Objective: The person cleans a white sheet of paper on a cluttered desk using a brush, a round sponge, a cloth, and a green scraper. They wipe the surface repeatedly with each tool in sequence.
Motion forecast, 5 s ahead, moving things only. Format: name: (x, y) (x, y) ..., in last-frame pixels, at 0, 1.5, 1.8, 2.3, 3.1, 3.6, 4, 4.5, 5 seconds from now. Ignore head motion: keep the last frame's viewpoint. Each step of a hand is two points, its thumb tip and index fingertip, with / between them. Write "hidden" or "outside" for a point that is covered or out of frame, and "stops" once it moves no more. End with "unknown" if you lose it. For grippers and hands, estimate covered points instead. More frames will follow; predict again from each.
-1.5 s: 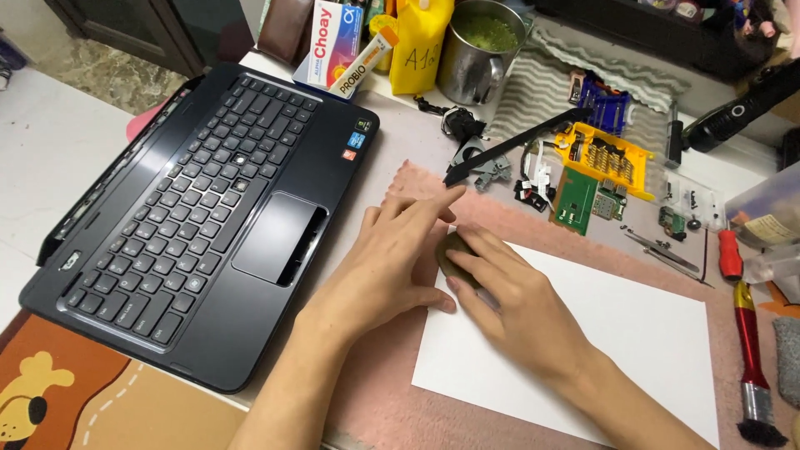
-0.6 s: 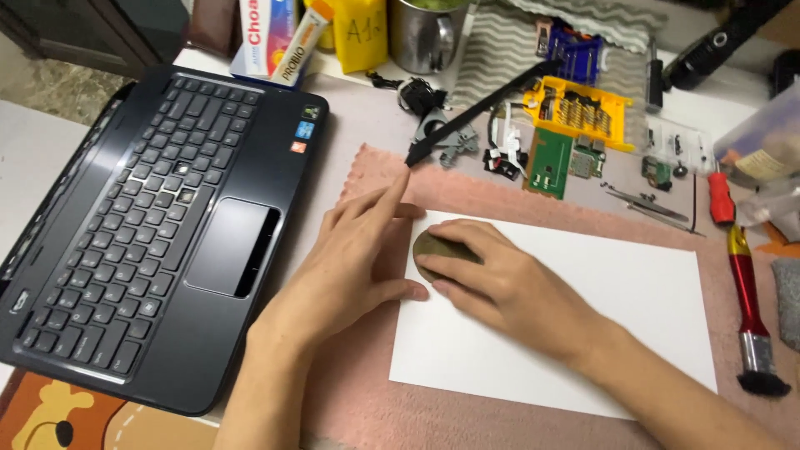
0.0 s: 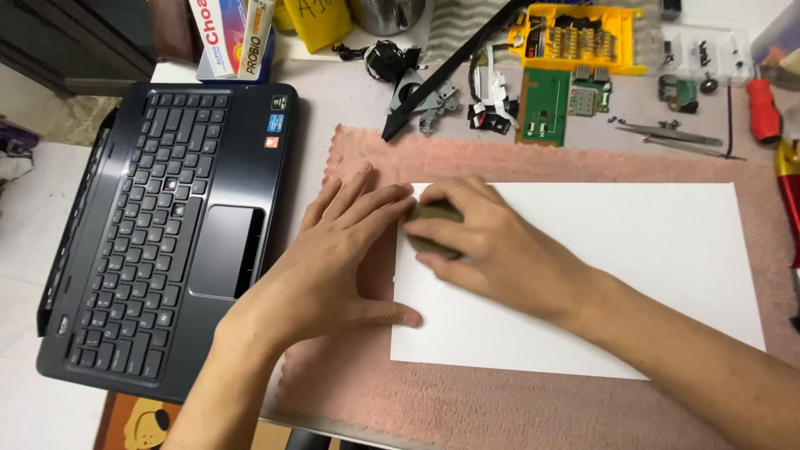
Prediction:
round olive-green sponge: (436, 230) (440, 319) (431, 347) (465, 308) (471, 242) (448, 215) (468, 222) (507, 237) (500, 243)
left hand: (420, 330)/(414, 199) (411, 275)/(412, 212) (409, 274)/(409, 214) (409, 275)/(424, 222) (418, 349)/(414, 209) (420, 343)/(412, 200) (419, 339)/(430, 197) (411, 324)/(438, 206) (417, 329)/(441, 214)
right hand: (417, 258)/(403, 226) (439, 365)/(409, 332) (446, 418)/(399, 362) (457, 352)/(431, 321) (463, 277)/(442, 252) (430, 250)/(417, 227) (453, 251)/(439, 234) (489, 264)/(476, 249) (488, 277)/(478, 250)

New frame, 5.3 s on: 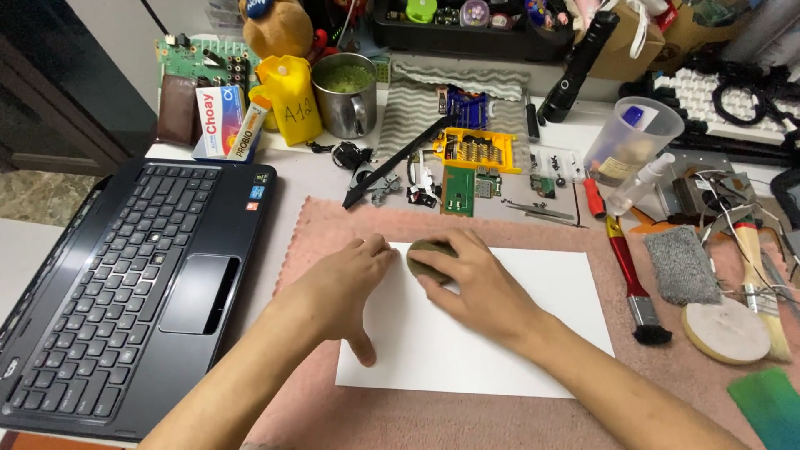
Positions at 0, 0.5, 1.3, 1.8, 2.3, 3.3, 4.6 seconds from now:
round olive-green sponge: (432, 261) (421, 292) (425, 333) (453, 370) (477, 327) (449, 288) (495, 306)
left hand: (368, 366)/(391, 259) (367, 366)/(390, 260) (364, 370)/(410, 277) (406, 328)/(406, 280) (421, 302)/(405, 281) (407, 297)/(405, 276) (401, 298)/(434, 291)
right hand: (420, 279)/(413, 260) (412, 317)/(404, 299) (415, 372)/(404, 343) (449, 412)/(430, 382) (472, 364)/(459, 337) (435, 309)/(428, 292) (481, 332)/(472, 311)

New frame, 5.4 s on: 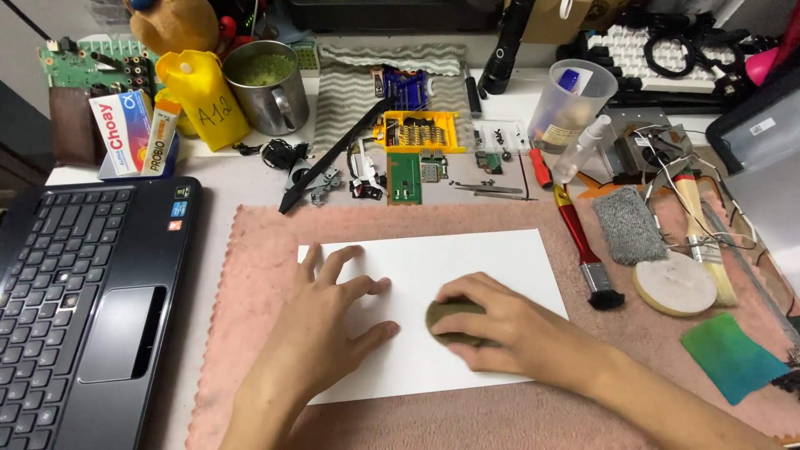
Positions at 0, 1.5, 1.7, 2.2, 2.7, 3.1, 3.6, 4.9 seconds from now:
round olive-green sponge: (456, 323) (470, 362) (450, 344) (471, 360) (491, 318) (486, 284) (470, 253) (485, 270)
left hand: (393, 329)/(383, 293) (391, 329)/(382, 294) (391, 325)/(382, 289) (390, 326)/(390, 284) (391, 329)/(391, 284) (390, 326)/(395, 283) (409, 338)/(415, 310) (453, 362)/(431, 285)
right hand: (446, 352)/(435, 332) (509, 392)/(446, 376) (480, 375)/(423, 356) (497, 392)/(445, 373) (549, 345)/(467, 317) (528, 306)/(463, 285) (514, 277)/(446, 247) (525, 294)/(460, 266)

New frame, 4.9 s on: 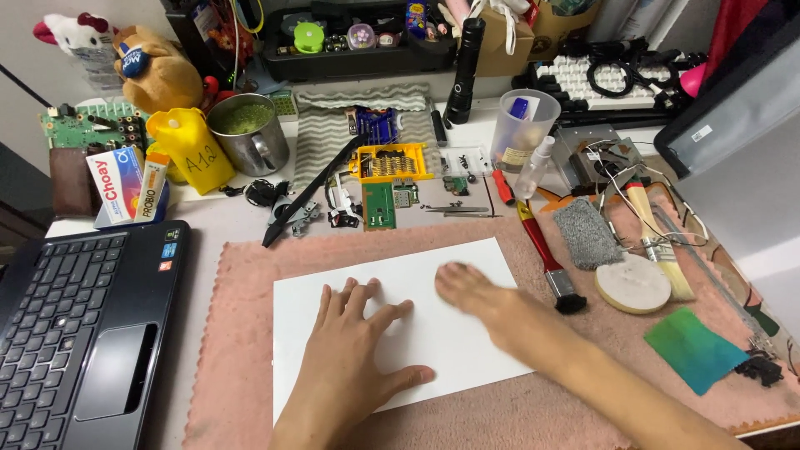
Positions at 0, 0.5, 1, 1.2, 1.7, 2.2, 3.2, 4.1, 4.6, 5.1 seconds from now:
round olive-green sponge: (459, 285) (470, 319) (471, 342) (437, 332) (475, 366) (467, 320) (445, 258) (269, 301) (270, 304) (305, 298)
glossy white sheet: (398, 328) (395, 324) (377, 334) (361, 336) (360, 334) (361, 337) (378, 333) (386, 335) (390, 331) (394, 328)
left hand: (434, 375)/(408, 303) (432, 375)/(407, 303) (406, 389)/(385, 315) (390, 392)/(370, 317) (385, 395)/(368, 319) (389, 398)/(371, 322) (406, 387)/(383, 315) (286, 361)/(242, 266) (290, 364)/(250, 275) (293, 360)/(259, 294)
right hand: (498, 305)/(435, 283) (521, 355)/(448, 322) (534, 369)/(448, 346) (494, 357)/(414, 338) (501, 403)/(454, 380) (527, 346)/(447, 327) (460, 279)/(430, 248) (284, 324)/(245, 316) (284, 321)/(253, 317) (313, 316)/(287, 302)

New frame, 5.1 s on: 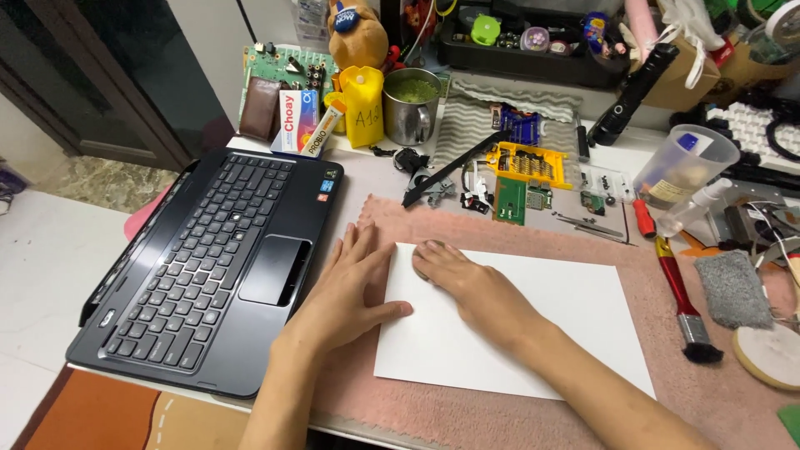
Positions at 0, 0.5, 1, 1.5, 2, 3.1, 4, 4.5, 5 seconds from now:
round olive-green sponge: (431, 262) (602, 283) (463, 280) (486, 289) (571, 288) (600, 312) (601, 333) (457, 347) (518, 348)
left hand: (411, 313)/(391, 247) (409, 314)/(401, 257) (417, 331)/(401, 240) (413, 356)/(401, 257) (414, 360)/(409, 271) (406, 374)/(402, 270) (398, 375)/(394, 278) (391, 304)/(399, 286) (394, 309)/(397, 279)
right hand: (436, 281)/(413, 261) (604, 303)/(579, 277) (480, 307)/(442, 283) (504, 313)/(465, 294) (599, 322)/(548, 279) (618, 344)/(580, 306) (664, 385)/(582, 337) (466, 398)/(431, 363) (529, 389)/(498, 357)

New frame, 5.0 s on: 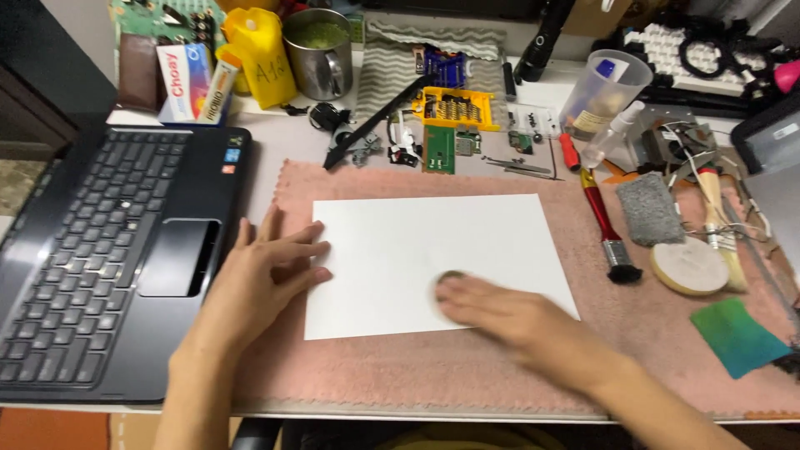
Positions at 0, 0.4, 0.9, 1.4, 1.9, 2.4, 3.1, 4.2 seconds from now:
round olive-green sponge: (458, 295) (574, 267) (537, 199) (626, 309) (642, 295) (647, 302) (643, 304) (543, 291)
left hand: (328, 277)/(329, 245) (322, 269)/(336, 254) (515, 299)/(506, 248) (506, 299)/(501, 246) (590, 335)/(579, 303) (622, 324)/(617, 326) (606, 125)/(605, 139) (421, 162)/(412, 173)
right hand: (472, 333)/(438, 307) (609, 291)/(562, 266) (552, 213)/(520, 198) (658, 309)/(611, 299) (676, 292)/(633, 273) (679, 305)/(644, 275) (672, 309)/(659, 285) (550, 309)/(547, 263)

